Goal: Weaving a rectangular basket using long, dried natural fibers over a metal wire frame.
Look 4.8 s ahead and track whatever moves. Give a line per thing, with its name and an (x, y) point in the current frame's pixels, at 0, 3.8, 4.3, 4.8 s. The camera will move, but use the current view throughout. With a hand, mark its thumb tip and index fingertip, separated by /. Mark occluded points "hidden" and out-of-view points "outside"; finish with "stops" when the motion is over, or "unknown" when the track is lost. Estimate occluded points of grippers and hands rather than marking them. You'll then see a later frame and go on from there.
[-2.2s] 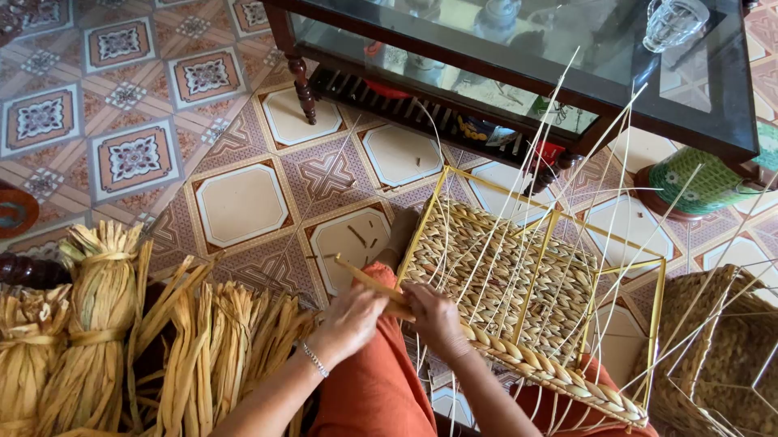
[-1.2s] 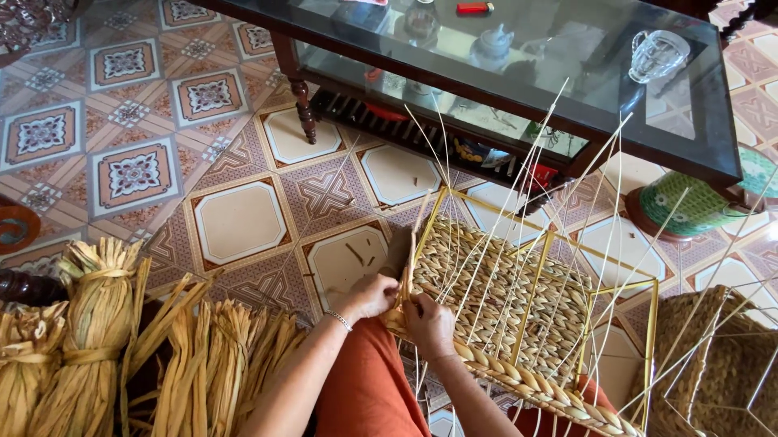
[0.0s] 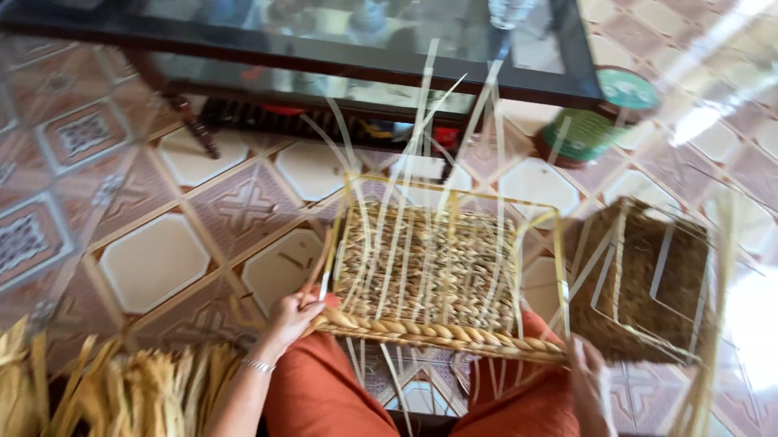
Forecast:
rectangular woven basket with yellow wire frame: (438, 273) hidden hidden (378, 239)
bundle of thin pale reeds: hidden outside (669, 323) (675, 282)
right hand: (575, 342)/(568, 337) outside (580, 376)/(572, 377) (558, 386)/(553, 378)

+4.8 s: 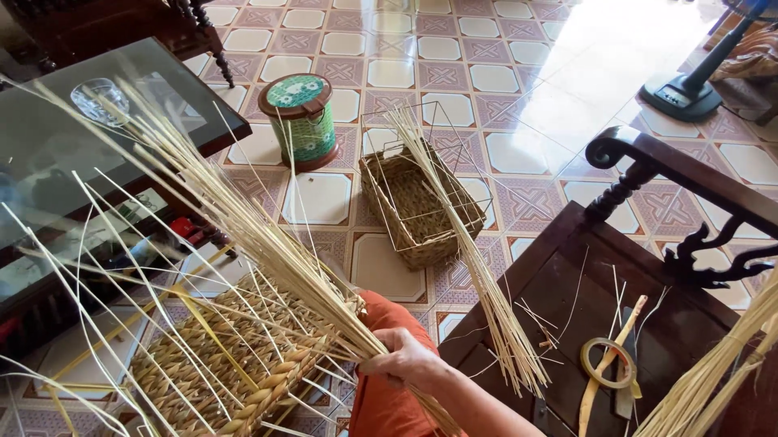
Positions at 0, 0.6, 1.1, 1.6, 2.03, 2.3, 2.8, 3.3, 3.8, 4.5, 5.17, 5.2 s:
rectangular woven basket with yellow wire frame: (225, 352) (242, 362) (250, 345) (250, 345) (250, 345) (250, 345) (228, 341) (237, 339) (237, 347) (250, 341) stops
bundle of thin pale reeds: (280, 261) (261, 291) (358, 274) (492, 242) (453, 222) (384, 223) hidden hidden hidden hidden hidden hidden
single thin pale reed: hidden (322, 375) (297, 366) (266, 395) (254, 416) (180, 428) outside outside outside outside outside outside
left hand: (258, 434)/(262, 411) (308, 373)/(319, 372) (272, 358)/(286, 358) (210, 369)/(222, 368) (213, 388)/(226, 380) (173, 426)/(193, 416) outside outside outside outside outside outside
right hand: (363, 364)/(362, 359) (350, 371)/(351, 378) (413, 339)/(417, 347) (513, 311)/(514, 318) (483, 315)/(489, 307) (312, 429)/(300, 414) outside outside outside outside outside outside

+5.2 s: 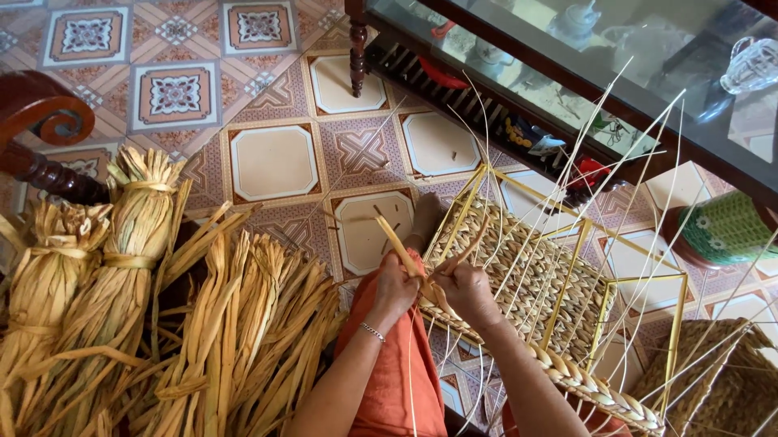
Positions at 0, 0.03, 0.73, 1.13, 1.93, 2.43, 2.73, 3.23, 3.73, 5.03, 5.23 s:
rectangular woven basket with yellow wire frame: (535, 291) (535, 291) (535, 296) (542, 298) (546, 298) (541, 297) (547, 299) (553, 300) (550, 298) (541, 305) (541, 305)
single thin pale reed: (407, 316) (407, 315) (407, 316) (410, 314) (416, 310) (421, 297) (421, 300) (424, 294) (426, 292) (407, 325) (407, 325)
flat dried water hyacinth strand: hidden hidden hidden hidden hidden hidden hidden hidden hidden (317, 314) (336, 315)
left hand: (417, 277)/(406, 267) (419, 277)/(404, 266) (440, 284)/(439, 292) (435, 281)/(432, 295) (441, 298)/(447, 287) (442, 285)/(440, 278) (449, 292)/(447, 288) (451, 303)/(453, 294) (447, 282)/(448, 283) (306, 323)/(307, 323) (317, 336)/(317, 331)
right hand: (435, 277)/(438, 275) (436, 277)/(438, 275) (455, 269)/(465, 252) (489, 341)/(501, 356) (456, 367)/(453, 349) (449, 309)/(454, 299) (454, 300)/(456, 295) (464, 288)/(469, 295) (458, 313)/(472, 330) (412, 331)/(407, 316) (364, 318)/(360, 303)

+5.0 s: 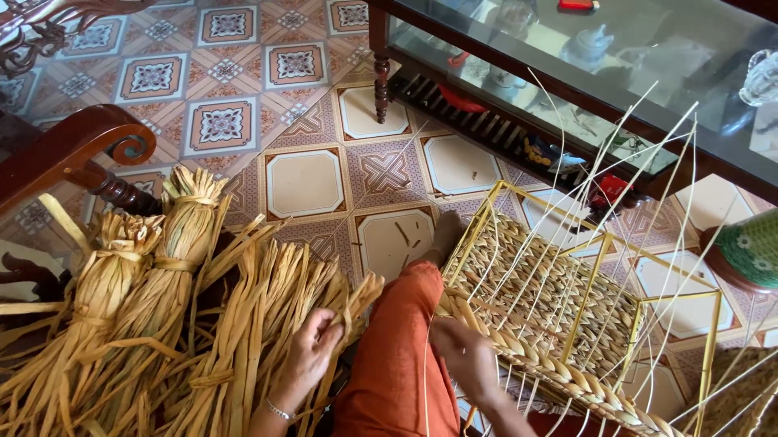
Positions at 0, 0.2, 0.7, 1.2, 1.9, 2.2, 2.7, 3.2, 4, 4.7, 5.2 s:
rectangular woven basket with yellow wire frame: (565, 310) (565, 310) (565, 310) (570, 313) (578, 316) (577, 320) (584, 315) (579, 315) (570, 314) stops
single thin pale reed: (429, 328) (429, 328) (429, 328) (429, 328) (444, 303) (466, 300) (464, 313) (473, 340) stops
flat dried water hyacinth strand: (346, 318) (364, 319) (529, 332) (543, 325) (576, 385) (577, 382) (557, 415) (527, 340) (514, 393) (497, 384) (501, 355)
left hand: (337, 325)/(337, 326) (346, 338)/(346, 334) (317, 336)/(318, 325) (467, 301)/(461, 303) (455, 317)/(456, 318) (461, 319)/(461, 311) (469, 309)/(474, 311) (470, 326)/(477, 329) (480, 319)/(479, 317) (475, 303)/(483, 281) (487, 308)/(481, 317)
right hand: (436, 336)/(432, 321) (391, 321)/(387, 308) (706, 316)/(678, 328) (663, 353)/(654, 334) (473, 311)/(484, 319) (470, 319)/(482, 328) (483, 348)/(495, 344) (519, 326)/(520, 326) (505, 336)/(512, 335) (498, 354)/(501, 354) (509, 355)/(512, 357)

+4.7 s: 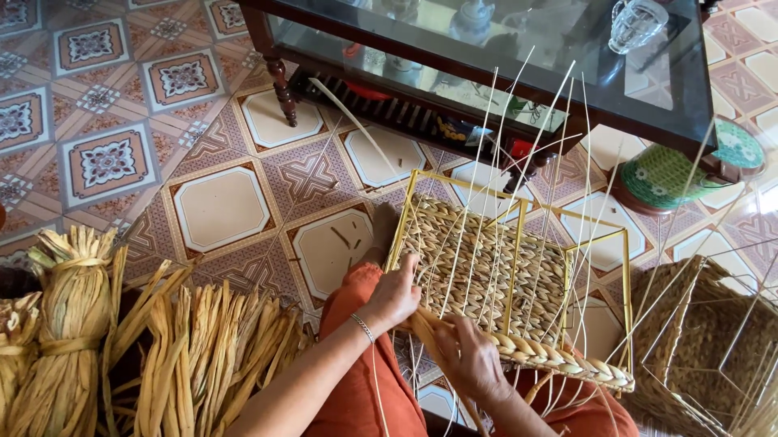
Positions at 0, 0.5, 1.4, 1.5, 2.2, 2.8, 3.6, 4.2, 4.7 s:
flat dried water hyacinth strand: (447, 358) (447, 328) (475, 328) (476, 328) (463, 334) (478, 340) (484, 340) (461, 337) (468, 328)
left hand: (413, 285)/(416, 261) (426, 286)/(422, 297) (431, 311)/(429, 308) (425, 311)/(424, 312) (418, 292)/(423, 274) (429, 299)/(428, 305) (445, 309)/(438, 304) (440, 290)/(446, 258) (458, 331)/(452, 323)
right hand: (442, 331)/(445, 328) (453, 328)/(457, 328) (446, 309)/(455, 303) (443, 308)/(458, 305) (467, 339)/(473, 327) (474, 319)/(475, 319) (452, 320)/(459, 314) (466, 329)/(467, 328) (470, 319)/(472, 324)

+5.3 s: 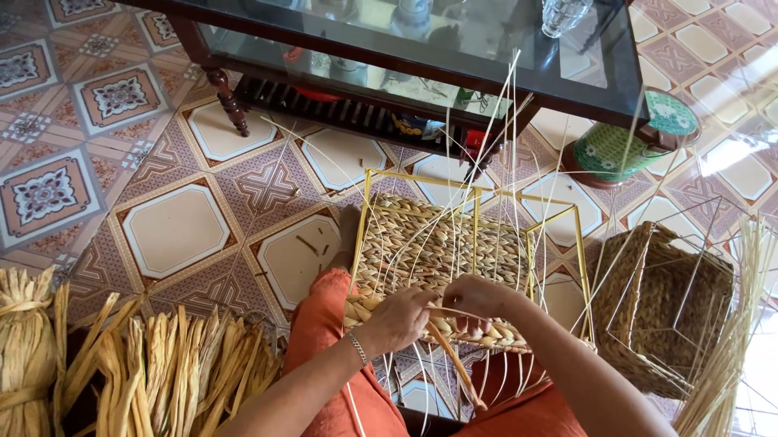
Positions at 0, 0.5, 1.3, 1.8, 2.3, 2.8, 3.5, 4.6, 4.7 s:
flat dried water hyacinth strand: (447, 328) (451, 340) (476, 329) (453, 317) (461, 330) (468, 334) (460, 335) stops
left hand: (432, 314)/(436, 307) (432, 308)/(424, 302) (440, 327)/(438, 317) (440, 309)/(436, 307) (441, 324)/(431, 319) (444, 299)/(438, 285) (237, 370)/(232, 365) (234, 362)/(229, 353) (252, 352)/(251, 349)
right hand: (447, 307)/(451, 315) (436, 318)/(452, 323) (453, 311)/(453, 303) (451, 317)/(443, 314) (446, 319)/(467, 318) (480, 335)/(491, 345) (499, 336)/(516, 328) (405, 358)/(390, 362) (396, 359)/(383, 362)

